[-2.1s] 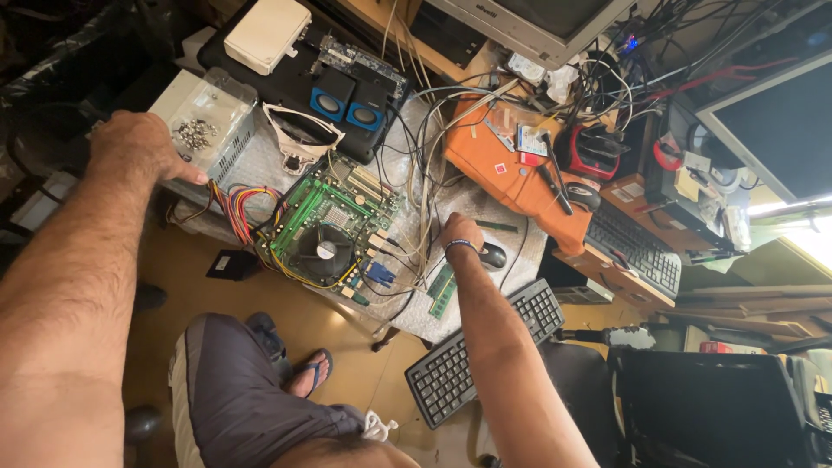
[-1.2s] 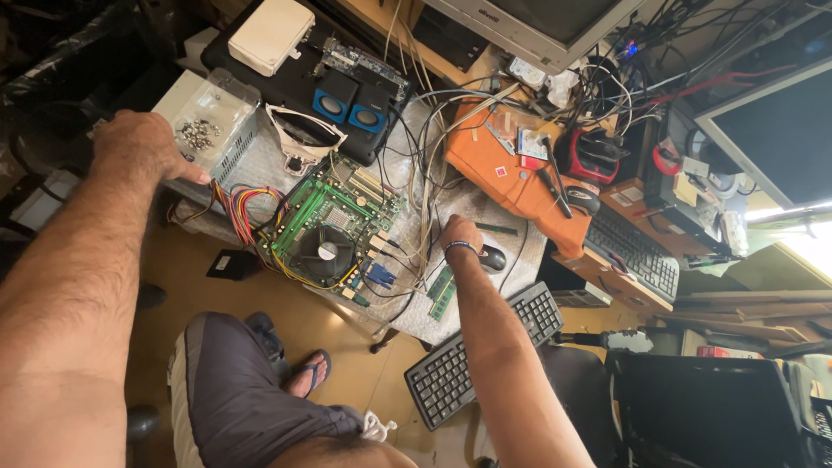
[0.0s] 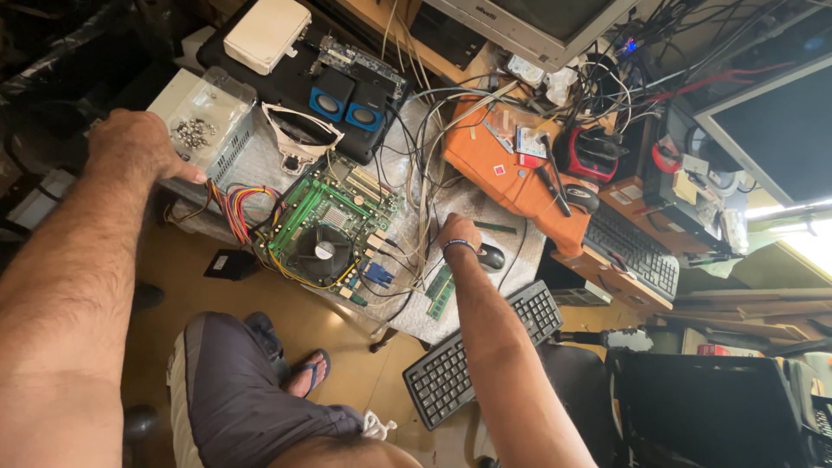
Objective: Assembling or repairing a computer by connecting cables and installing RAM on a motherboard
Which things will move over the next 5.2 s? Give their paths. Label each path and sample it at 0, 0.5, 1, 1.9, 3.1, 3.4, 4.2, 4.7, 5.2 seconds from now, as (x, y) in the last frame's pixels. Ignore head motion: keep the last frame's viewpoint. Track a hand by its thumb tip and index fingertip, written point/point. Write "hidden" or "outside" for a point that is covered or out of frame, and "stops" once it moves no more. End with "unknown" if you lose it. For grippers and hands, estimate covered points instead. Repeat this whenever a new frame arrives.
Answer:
grey cable with plug: (445, 224) (447, 222) (447, 239) (415, 282) (374, 339) stops
left hand: (210, 182)/(138, 133) (209, 183)/(137, 131) (206, 183)/(138, 142) (203, 183)/(131, 140) (273, 252)/(272, 271) (271, 255)/(273, 272) (267, 256)/(269, 275) stops
right hand: (451, 227)/(450, 226) (453, 226)/(453, 225) (445, 247)/(453, 239) (421, 291)/(420, 284) (333, 205)/(312, 187) (332, 199)/(310, 187) (321, 197)/(313, 190) (293, 214)/(300, 218) (284, 223)/(290, 225)

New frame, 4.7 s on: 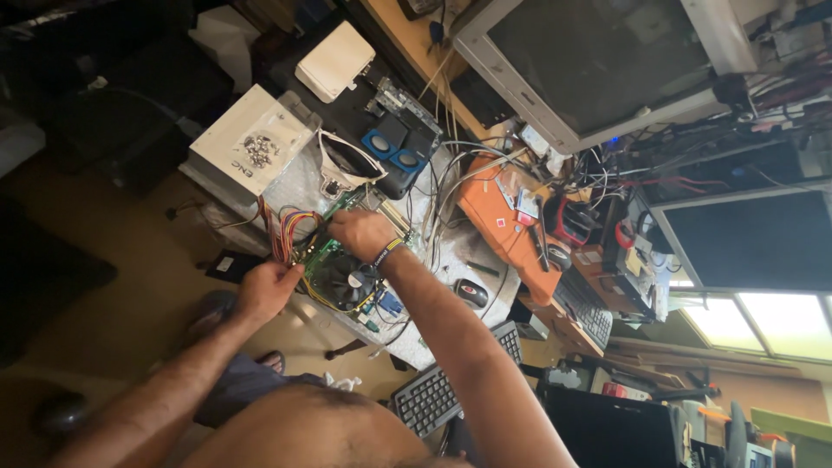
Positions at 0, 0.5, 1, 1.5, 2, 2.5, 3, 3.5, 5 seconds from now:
left hand: (302, 268)/(296, 284) (303, 270)/(293, 287) (302, 271)/(293, 287) (301, 269)/(291, 291) (298, 270)/(293, 284) (296, 271)/(282, 284) (328, 236)/(326, 246) (337, 232)/(334, 242) (343, 225)/(334, 232)
right hand: (335, 232)/(341, 236) (329, 240)/(334, 243) (322, 241)/(325, 241) (319, 256)/(327, 248) (322, 240)/(326, 244) (331, 240)/(337, 234) (339, 287)/(362, 249) (349, 267)/(364, 245) (367, 224)/(349, 204)

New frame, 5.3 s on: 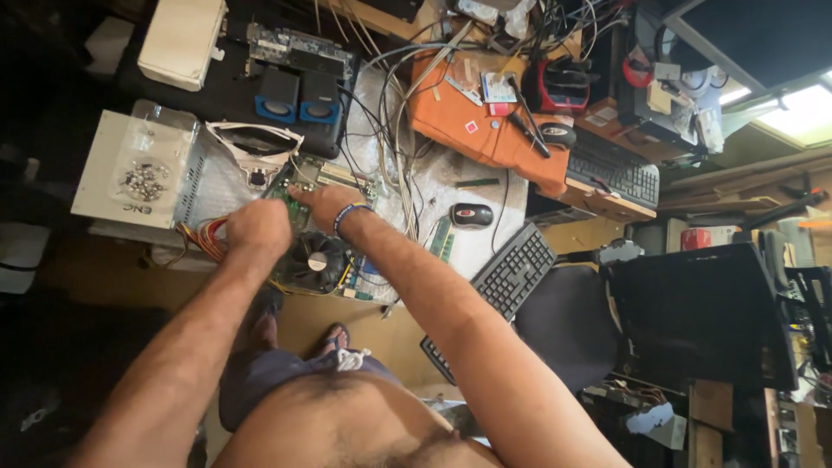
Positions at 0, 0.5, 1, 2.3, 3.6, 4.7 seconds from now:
green RAM stick with white label: hidden (280, 219) (256, 244) (261, 312) (410, 255) (455, 169)
left hand: (277, 224)/(276, 234) (289, 210)/(283, 219) (245, 223)/(240, 266) (241, 362)/(269, 352) (172, 339)/(182, 307) (217, 359)/(226, 338)
right hand: (313, 200)/(287, 189) (308, 204)/(293, 199) (310, 223)/(302, 203) (358, 298)/(336, 303) (452, 275)/(451, 279) (431, 285)/(444, 290)

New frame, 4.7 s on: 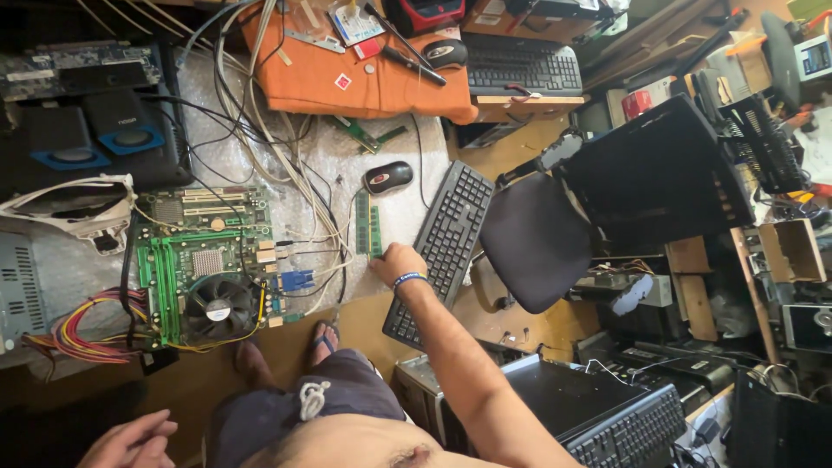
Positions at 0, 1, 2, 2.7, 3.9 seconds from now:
green RAM stick with black chips: (376, 231) (245, 327) (190, 368) (177, 296) (175, 290)
left hand: (161, 441)/(165, 412) (139, 374)/(129, 330) (168, 435)/(174, 422) (166, 361)/(170, 360) (183, 341)/(181, 340)
right hand: (372, 264)/(389, 262) (287, 333)/(297, 331) (214, 321)/(206, 309) (163, 251)/(156, 247) (162, 254)/(154, 249)

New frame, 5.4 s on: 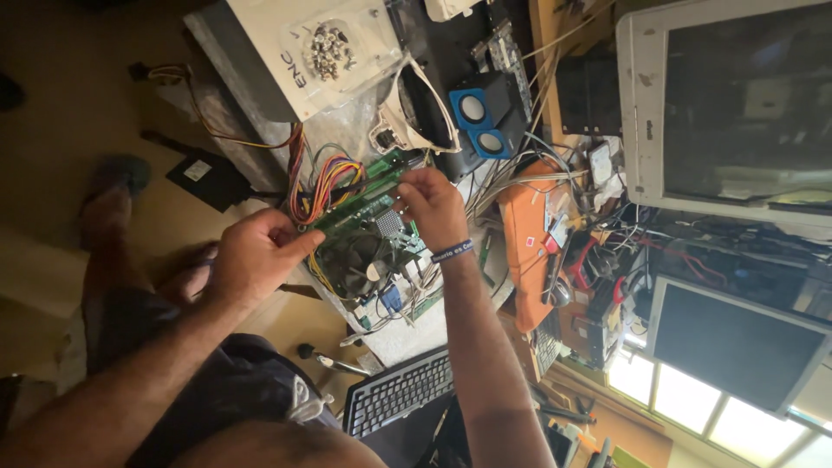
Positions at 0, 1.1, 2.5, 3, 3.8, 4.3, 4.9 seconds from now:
left hand: (320, 235)/(295, 237) (334, 214)/(310, 227) (338, 221)/(316, 229) (339, 226)/(307, 230) (336, 216)/(314, 214) (336, 216)/(310, 220) (338, 219)/(308, 225)
right hand: (399, 187)/(401, 179) (375, 186)/(396, 191) (373, 188)/(401, 200) (354, 207)/(390, 206) (353, 204)/(385, 204) (349, 204)/(379, 201) (388, 175)/(397, 192)

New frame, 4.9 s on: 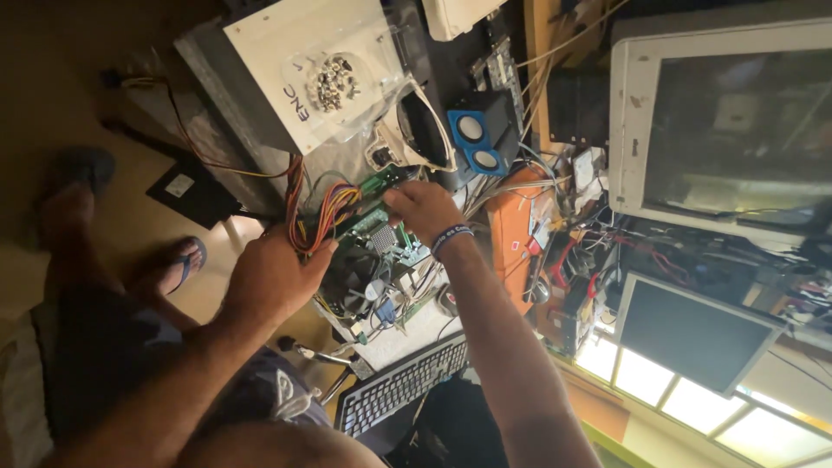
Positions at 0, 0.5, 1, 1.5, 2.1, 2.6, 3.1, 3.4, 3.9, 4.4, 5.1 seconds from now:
green RAM stick with black chips: (360, 217) (362, 213) (364, 223) (357, 227) (358, 226) (358, 228) (354, 234) (359, 222) (345, 228) stops
left hand: (332, 245)/(299, 248) (333, 241)/(302, 243) (335, 243)/(301, 245) (312, 262)/(304, 256) (303, 265)/(305, 252) (300, 268)/(299, 266) (297, 268)/(297, 262) (291, 266)/(291, 253) (281, 265)/(272, 275) (233, 279)/(225, 271) (235, 350)/(225, 342)
right hand: (380, 194)/(388, 209) (383, 194)/(388, 212) (386, 203)/(400, 215) (384, 212)/(387, 222) (393, 246)/(401, 252) (393, 249)/(401, 254) (401, 231)/(400, 217) (401, 203)/(395, 192) (404, 223)/(386, 190) (446, 316)/(449, 293) (461, 371)/(467, 354)

